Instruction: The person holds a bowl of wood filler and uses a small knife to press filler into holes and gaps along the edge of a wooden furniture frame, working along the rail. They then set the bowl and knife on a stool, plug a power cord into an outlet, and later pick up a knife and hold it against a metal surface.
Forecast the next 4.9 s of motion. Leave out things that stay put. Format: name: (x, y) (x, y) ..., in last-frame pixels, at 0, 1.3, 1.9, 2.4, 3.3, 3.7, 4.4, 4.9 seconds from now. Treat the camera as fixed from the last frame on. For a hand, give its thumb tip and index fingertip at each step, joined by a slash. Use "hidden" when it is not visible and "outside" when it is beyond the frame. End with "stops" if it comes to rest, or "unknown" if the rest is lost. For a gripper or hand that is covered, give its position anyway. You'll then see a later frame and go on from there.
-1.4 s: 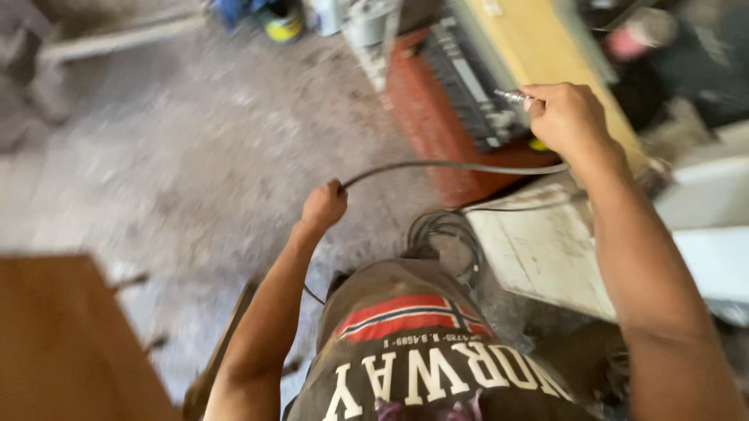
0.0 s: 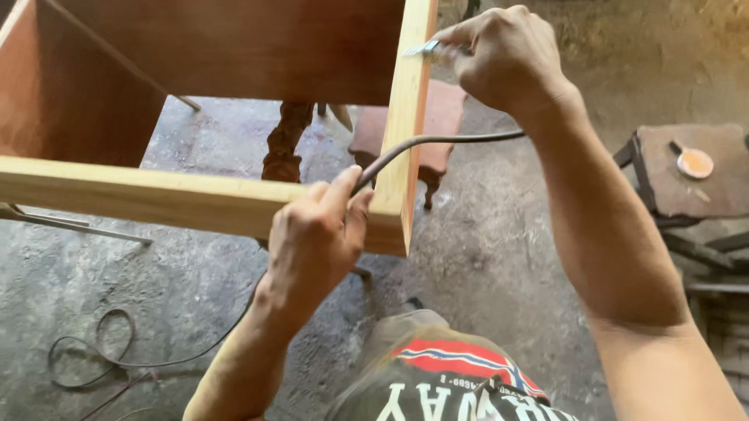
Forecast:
air hose with metal blow nozzle: (439, 138) outside (529, 115) (565, 69) outside outside (471, 82) (441, 259)
left hand: (373, 194)/(361, 162) (477, 14)/outside (514, 38)/(507, 40) outside outside (477, 13)/(465, 15) (445, 153)/(437, 158) (469, 300)/(471, 297)
right hand: (473, 36)/(465, 39) outside (556, 124)/(561, 134) (620, 107)/(612, 113) outside outside (500, 89)/(487, 90) (508, 274)/(493, 266)

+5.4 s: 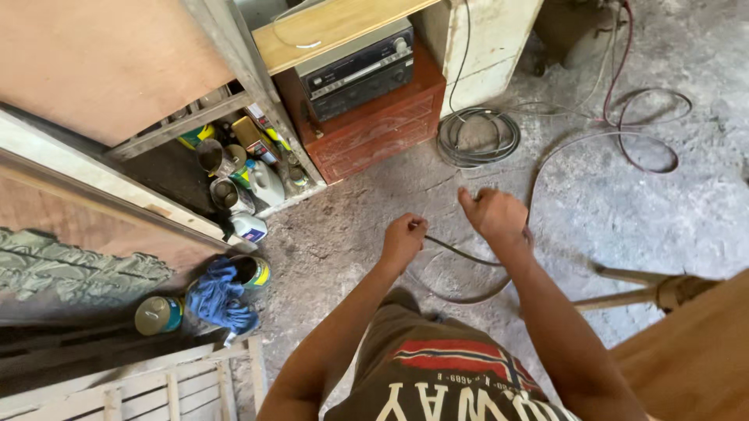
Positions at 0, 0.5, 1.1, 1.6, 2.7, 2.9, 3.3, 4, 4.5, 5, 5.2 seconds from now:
air hose with metal blow nozzle: (466, 255) (502, 143) (576, 96) (642, 46) (705, 37) (710, 45) (661, 48) (615, 3) stops
left hand: (429, 220)/(428, 221) (464, 135)/(456, 147) outside (631, 11)/(626, 18) unknown
right hand: (458, 186)/(478, 203) (536, 123)/(550, 141) outside outside (709, 11)/(724, 18) (721, 13)/(727, 14) outside (549, 49)/(543, 49) (515, 12)/(512, 9) outside outside

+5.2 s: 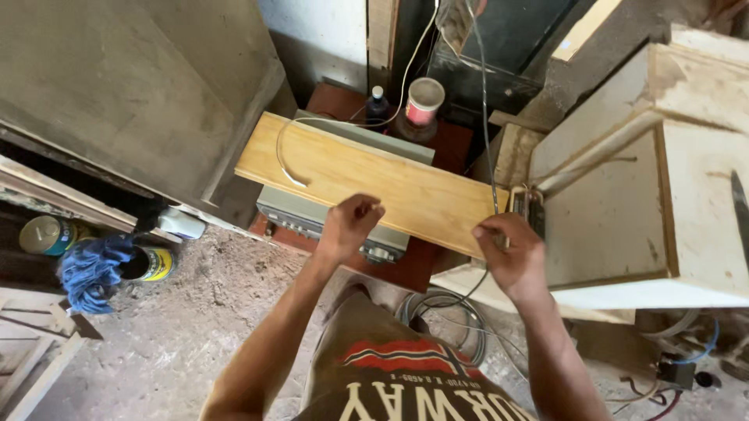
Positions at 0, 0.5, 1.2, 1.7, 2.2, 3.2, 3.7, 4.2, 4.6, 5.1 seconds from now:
white charger with cable: hidden outside outside (437, 1) (417, 19) (327, 163) (324, 146) (322, 156) (322, 156) hidden
long knife with dark handle: (741, 216) (741, 216) (741, 216) (741, 216) (741, 216) (741, 216) (741, 216) outside (317, 284) (19, 419)
left hand: (378, 211)/(373, 204) outside outside outside (397, 13)/(399, 10) (270, 154)/(275, 153) (343, 155)/(346, 153) (368, 246)/(366, 233) (289, 259)/(293, 271) outside
right hand: (476, 228)/(482, 223) (421, 80)/(436, 53) (438, 8)/(453, 9) (441, 15)/(456, 23) (433, 29)/(436, 39) (339, 181)/(345, 172) (721, 252)/outside outside/(739, 316) (350, 291)/(352, 290) (62, 402)/(51, 381)

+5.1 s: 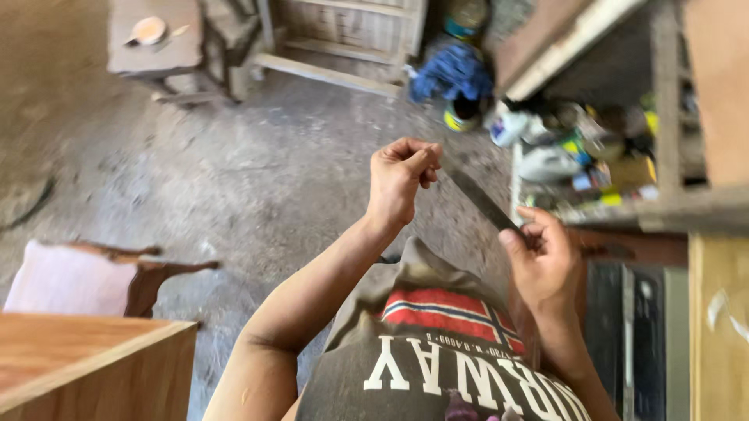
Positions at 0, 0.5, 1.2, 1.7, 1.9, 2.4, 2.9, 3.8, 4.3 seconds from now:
long knife with dark handle: (482, 201) (335, 111) (173, 75) (37, 13) outside outside (83, 11) outside hidden
small metal knife: (177, 33) (177, 33) (177, 33) (177, 33) (177, 33) (177, 33) (177, 33) (174, 53) outside
left hand: (434, 148)/(434, 152) (273, 98)/(282, 102) (119, 150)/(125, 148) outside outside outside outside outside outside
right hand: (505, 233)/(521, 212) (383, 123)/(381, 135) (203, 68)/(207, 72) (65, 11)/(69, 16) (30, 20)/(33, 19) outside (88, 27)/(90, 28) (174, 59)/(167, 69) outside

